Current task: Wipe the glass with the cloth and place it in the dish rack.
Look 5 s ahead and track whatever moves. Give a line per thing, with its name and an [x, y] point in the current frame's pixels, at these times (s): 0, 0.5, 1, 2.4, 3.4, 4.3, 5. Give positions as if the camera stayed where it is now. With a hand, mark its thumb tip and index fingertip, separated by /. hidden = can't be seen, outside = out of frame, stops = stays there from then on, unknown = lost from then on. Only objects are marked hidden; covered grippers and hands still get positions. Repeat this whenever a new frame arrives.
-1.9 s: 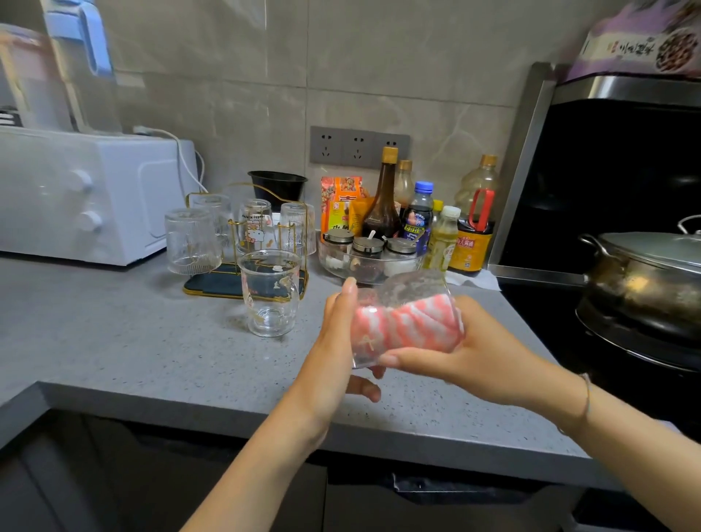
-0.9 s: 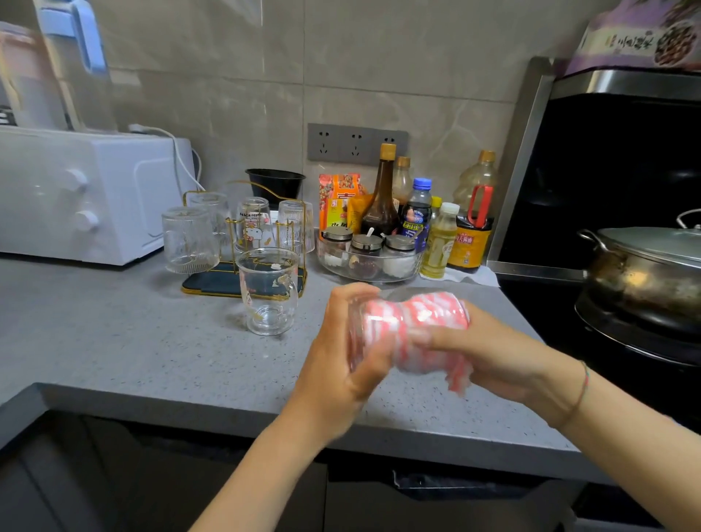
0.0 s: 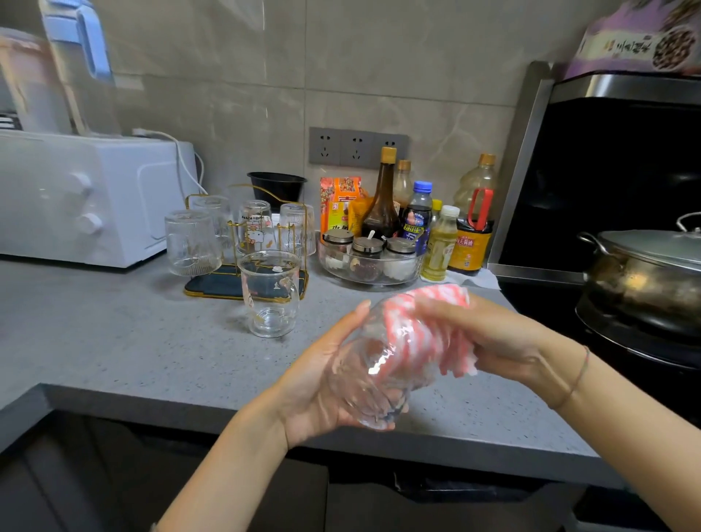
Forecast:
clear curvy drinking glass: [386, 362] [362, 323] [341, 301] [376, 355] [388, 376] [394, 349] [404, 335]
pink and white striped cloth: [430, 331] [378, 318] [366, 312] [440, 255] [417, 343] [433, 321] [440, 309]
left hand: [383, 304]/[417, 346] [330, 288]/[388, 295] [324, 276]/[386, 274] [346, 320]/[392, 324] [450, 429]/[388, 333] [443, 392]/[403, 324] [463, 390]/[392, 298]
right hand: [403, 312]/[392, 320] [368, 317]/[345, 278] [359, 351]/[344, 292] [445, 218]/[432, 261] [380, 313]/[411, 355] [407, 286]/[420, 330] [416, 272]/[444, 316]

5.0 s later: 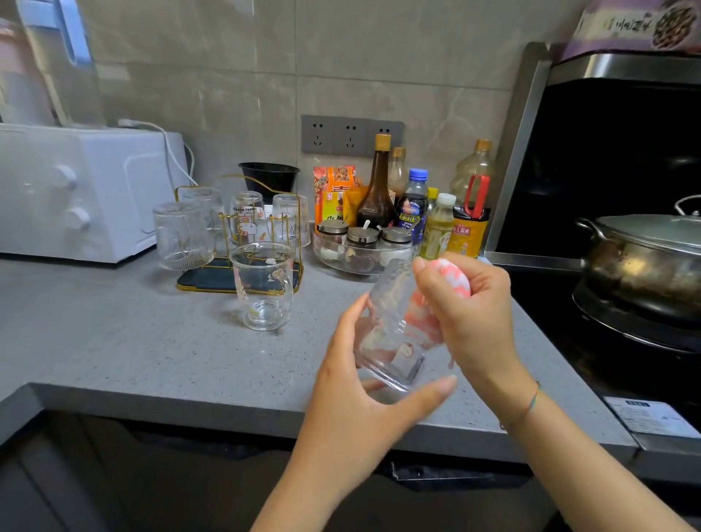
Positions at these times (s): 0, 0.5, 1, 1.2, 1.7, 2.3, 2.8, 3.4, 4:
clear curvy drinking glass: [399, 326] [389, 331] [385, 318] [378, 324] [395, 327] [379, 332] [350, 346] [323, 283] [242, 208]
pink and white striped cloth: [436, 298] [434, 300] [427, 289] [424, 302] [421, 296] [432, 297] [402, 359] [406, 358] [409, 356]
left hand: [460, 381]/[387, 288] [352, 311]/[444, 344] [408, 348]/[399, 312] [344, 300]/[420, 330] [444, 368]/[375, 268] [365, 312]/[409, 319] [327, 329]/[358, 328] [311, 261]/[315, 273] [199, 262]/[179, 255]
right hand: [410, 260]/[440, 305] [413, 267]/[440, 312] [401, 251]/[417, 299] [386, 275]/[411, 316] [391, 255]/[402, 289] [447, 231]/[431, 287] [395, 331]/[397, 346] [311, 323]/[349, 249] [250, 194]/[274, 162]

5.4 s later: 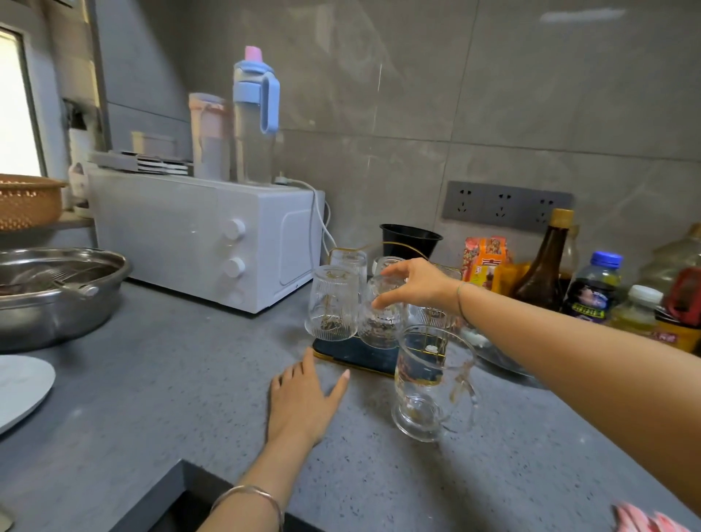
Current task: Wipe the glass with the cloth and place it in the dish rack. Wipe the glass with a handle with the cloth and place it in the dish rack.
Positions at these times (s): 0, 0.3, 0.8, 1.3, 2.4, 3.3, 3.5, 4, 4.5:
pink and white striped cloth: [648, 520] [648, 520] [648, 520] [648, 520] [648, 520] outside outside outside outside
clear glass mug with handle: [430, 384] [430, 384] [430, 384] [435, 386] [590, 468] outside stops
left hand: [347, 367]/[307, 340] [347, 368]/[305, 338] [348, 369]/[311, 345] [450, 391]/[394, 351] [614, 516]/[517, 395] outside outside outside outside
right hand: [369, 305]/[379, 274] [370, 303]/[379, 275] [375, 297]/[386, 259] [478, 324]/[466, 305] outside/[620, 429] outside outside outside outside

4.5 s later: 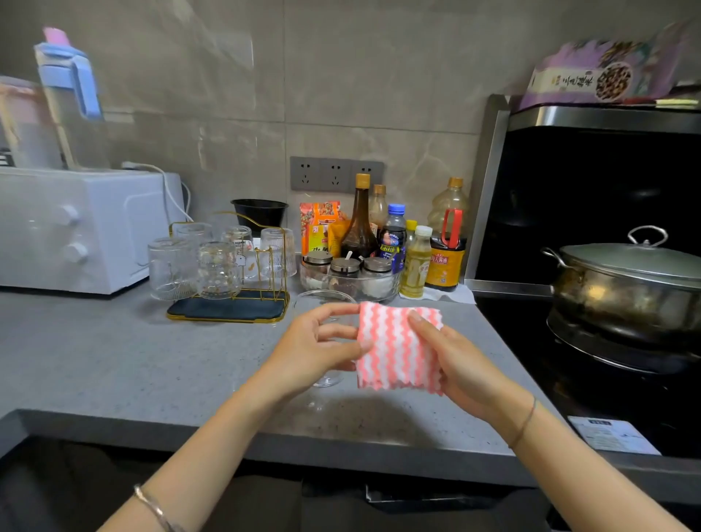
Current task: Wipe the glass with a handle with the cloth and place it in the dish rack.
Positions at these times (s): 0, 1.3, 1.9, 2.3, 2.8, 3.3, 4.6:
pink and white striped cloth: [399, 347] [380, 308] [339, 277] [328, 314] [321, 312] [318, 336] [350, 249]
clear glass mug with handle: [323, 331] [320, 295] [311, 288] [311, 286] [299, 282] [311, 278] [313, 290]
left hand: [368, 346]/[365, 311] [338, 314]/[317, 298] [294, 293]/[340, 291] [284, 290]/[345, 299] [262, 292]/[341, 299] [297, 292]/[349, 295] [278, 286]/[341, 303]
right hand: [407, 313]/[391, 323] [395, 289]/[379, 283] [335, 296]/[311, 260] [322, 321]/[288, 305] [314, 324]/[281, 306] [301, 356]/[270, 331] [335, 253]/[324, 237]

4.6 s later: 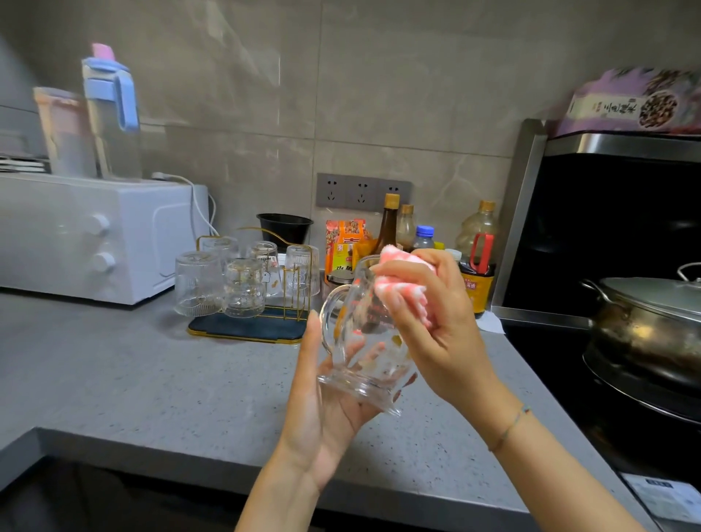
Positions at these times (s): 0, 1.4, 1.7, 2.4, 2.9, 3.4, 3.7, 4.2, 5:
pink and white striped cloth: [405, 285] [405, 273] [366, 347] [430, 263] [409, 280] [421, 277] [414, 286] [425, 270] [420, 246]
clear glass mug with handle: [375, 335] [374, 318] [368, 303] [392, 322] [389, 327] [387, 309] [381, 309] [386, 312] [396, 318]
left hand: [323, 319]/[384, 338] [338, 320]/[370, 303] [324, 313]/[390, 307] [337, 310]/[400, 316] [372, 312]/[374, 300] [361, 316]/[386, 312] [338, 312]/[380, 300] [349, 318]/[395, 311] [374, 338]/[402, 319]
right hand: [387, 287]/[374, 268] [416, 275]/[420, 220] [362, 375]/[333, 330] [429, 263]/[405, 252] [421, 287]/[386, 244] [436, 281]/[397, 233] [421, 298]/[408, 234] [426, 279]/[401, 235] [415, 270]/[389, 237]

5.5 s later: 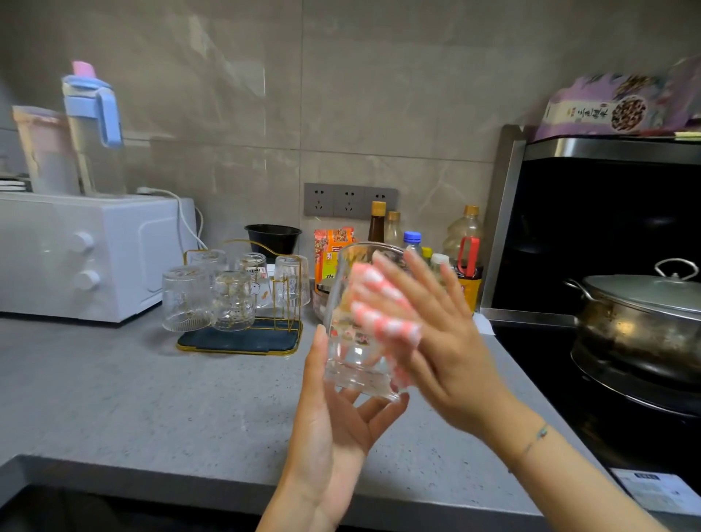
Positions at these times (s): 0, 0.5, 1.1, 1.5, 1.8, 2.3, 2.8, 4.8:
pink and white striped cloth: [383, 310] [365, 348] [417, 261] [395, 255] [352, 309] [424, 249] [380, 330] [323, 491]
clear glass mug with handle: [370, 321] [373, 317] [387, 323] [367, 318] [372, 337] [378, 329] [365, 316] [360, 463]
left hand: [332, 328]/[378, 327] [332, 325]/[391, 325] [345, 321]/[391, 324] [354, 336]/[328, 313] [326, 334]/[340, 334] [324, 326]/[382, 322] [339, 321]/[386, 307] [290, 425]/[317, 423]
right hand: [393, 316]/[359, 281] [369, 358]/[336, 319] [412, 257]/[388, 247] [386, 251]/[366, 234] [350, 325]/[332, 295] [427, 253]/[415, 205] [372, 352]/[360, 300] outside/[283, 494]

